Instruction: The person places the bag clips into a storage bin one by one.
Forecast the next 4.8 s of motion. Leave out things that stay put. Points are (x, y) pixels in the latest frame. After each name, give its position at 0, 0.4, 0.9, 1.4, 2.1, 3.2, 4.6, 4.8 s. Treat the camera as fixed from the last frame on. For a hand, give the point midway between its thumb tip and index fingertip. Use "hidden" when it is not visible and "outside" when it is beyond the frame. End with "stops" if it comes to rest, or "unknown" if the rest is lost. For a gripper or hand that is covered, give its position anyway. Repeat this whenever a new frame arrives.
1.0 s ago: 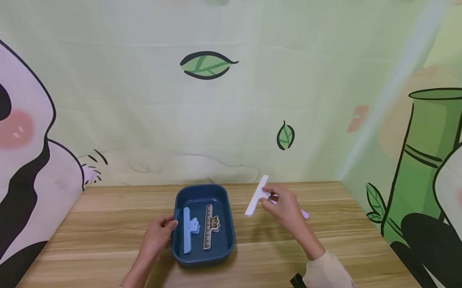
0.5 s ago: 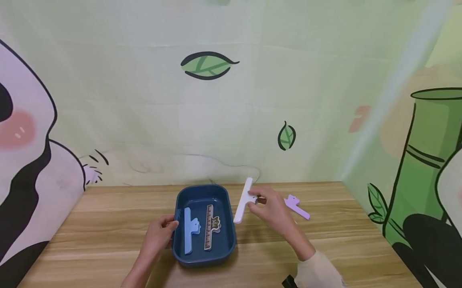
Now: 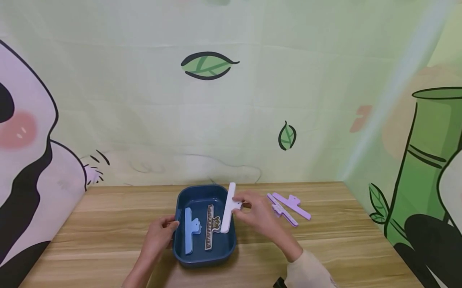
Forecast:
white bag clip: (229, 207) (220, 213) (209, 217) (207, 220) (204, 229) stops
right hand: (230, 201) (221, 205) (210, 208) (207, 209) (205, 210) (228, 200) (280, 192) (285, 191)

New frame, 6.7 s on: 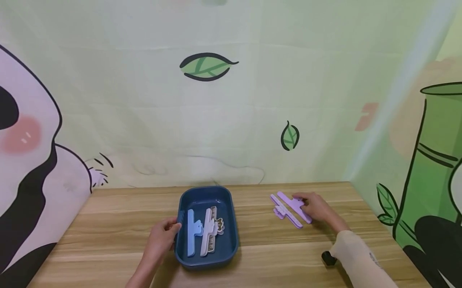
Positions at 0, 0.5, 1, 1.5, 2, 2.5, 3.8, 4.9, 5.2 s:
plain purple bag clip: (295, 206) (295, 207) (299, 205) (304, 202) (312, 198) (313, 197) (288, 199) (259, 200) (252, 201)
right hand: (289, 197) (289, 199) (293, 198) (298, 195) (305, 191) (307, 190) (285, 191) (258, 192) (251, 194)

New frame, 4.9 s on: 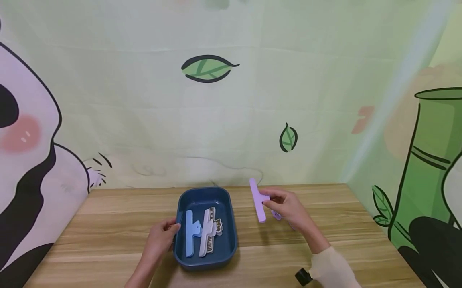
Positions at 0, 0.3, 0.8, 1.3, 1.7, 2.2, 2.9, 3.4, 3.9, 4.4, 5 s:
plain purple bag clip: (258, 200) (251, 202) (238, 206) (227, 210) (218, 214) (206, 220) (193, 225) (187, 233) stops
right hand: (256, 193) (250, 194) (239, 198) (228, 201) (219, 205) (208, 210) (195, 215) (197, 215) (206, 208) (220, 203) (252, 199)

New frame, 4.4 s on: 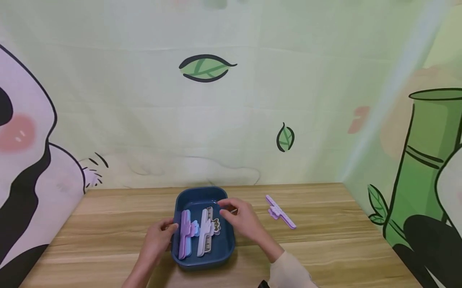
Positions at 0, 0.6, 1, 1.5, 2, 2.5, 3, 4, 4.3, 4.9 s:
lilac patterned bag clip: (281, 211) (281, 211) (281, 211) (281, 211) (269, 203) (269, 202) (276, 203) (291, 201) (293, 201) (296, 201)
right hand: (218, 203) (250, 199) (265, 201) (268, 201) (267, 201) (265, 203) (271, 202) (281, 201) (284, 202) (290, 202)

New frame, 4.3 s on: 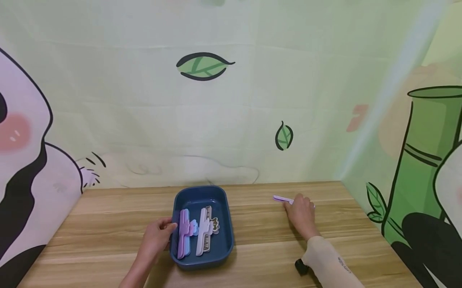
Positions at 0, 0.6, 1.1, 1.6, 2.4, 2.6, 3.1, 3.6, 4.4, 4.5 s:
lilac patterned bag clip: (292, 201) (295, 201) (297, 195) (299, 189) (304, 187) (303, 189) (295, 192) (280, 196) (250, 205) (244, 207)
right hand: (283, 200) (289, 200) (292, 193) (295, 187) (298, 184) (298, 185) (289, 189) (276, 191) (248, 198) (244, 199)

